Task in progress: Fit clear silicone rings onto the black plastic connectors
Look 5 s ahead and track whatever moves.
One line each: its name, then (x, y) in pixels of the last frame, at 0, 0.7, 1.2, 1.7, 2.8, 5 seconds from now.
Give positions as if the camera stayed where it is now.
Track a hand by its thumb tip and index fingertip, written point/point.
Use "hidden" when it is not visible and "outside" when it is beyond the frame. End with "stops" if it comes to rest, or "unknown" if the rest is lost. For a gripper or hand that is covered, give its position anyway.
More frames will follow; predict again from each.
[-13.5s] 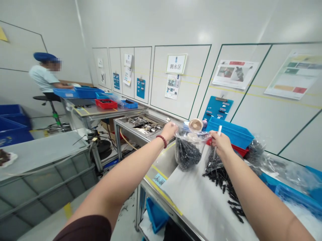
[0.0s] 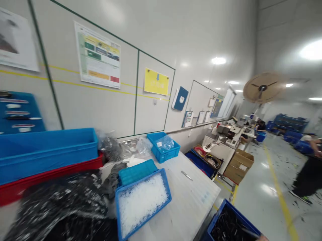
metal tweezers with white grip: hidden (191, 183) (180, 183) (172, 187) (174, 184) (168, 182)

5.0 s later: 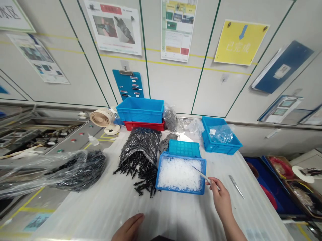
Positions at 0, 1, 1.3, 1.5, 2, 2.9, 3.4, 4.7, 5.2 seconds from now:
metal tweezers with white grip: (204, 176) (197, 172) (198, 173) (194, 181) (182, 208) (173, 204) (173, 203) (179, 197) (176, 196)
right hand: (211, 179)/(208, 179) (202, 175)/(200, 174) (205, 174)/(201, 175) (204, 181)/(199, 184) (196, 195)/(196, 202) (183, 195)/(184, 203) (182, 195)/(184, 203) (192, 199)/(190, 202) (190, 195)/(187, 201)

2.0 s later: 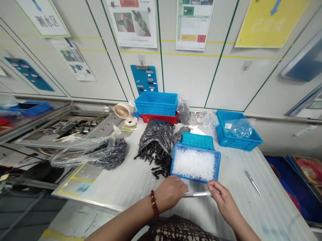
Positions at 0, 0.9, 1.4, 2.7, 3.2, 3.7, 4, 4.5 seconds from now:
metal tweezers with white grip: (196, 194) (187, 190) (187, 189) (192, 184) (189, 183) (190, 182) (184, 174) (190, 172)
left hand: (186, 188)/(182, 192) (181, 193)/(181, 199) (183, 193)/(181, 198) (179, 174)/(183, 175) (176, 171)/(181, 174) (179, 171)/(184, 173) (183, 170)/(189, 172) (189, 184)/(190, 175)
right hand: (211, 184)/(209, 190) (196, 183)/(197, 191) (196, 183)/(197, 190) (206, 187)/(203, 191) (204, 184)/(200, 189) (204, 186)/(200, 189) (198, 180)/(195, 181) (205, 173)/(201, 179)

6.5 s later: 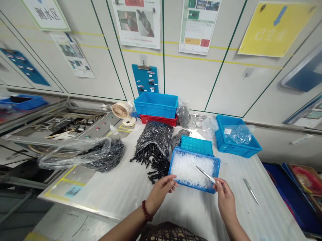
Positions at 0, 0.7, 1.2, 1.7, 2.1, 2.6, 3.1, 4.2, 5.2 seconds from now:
metal tweezers with white grip: (206, 175) (185, 183) (192, 170) (191, 168) (190, 166) (191, 163) (192, 165) (191, 171) (192, 177)
left hand: (176, 181)/(177, 177) (186, 181)/(189, 183) (173, 182)/(175, 179) (170, 184)/(173, 183) (170, 184)/(172, 184) (170, 184)/(172, 184) (170, 185)/(172, 185) (176, 168)/(178, 165) (183, 179)/(186, 178)
right hand: (217, 180)/(213, 180) (198, 188)/(194, 194) (203, 174)/(201, 178) (200, 172)/(198, 174) (200, 170)/(198, 173) (200, 167)/(198, 170) (200, 166)/(199, 170) (203, 173)/(201, 179) (206, 184)/(202, 189)

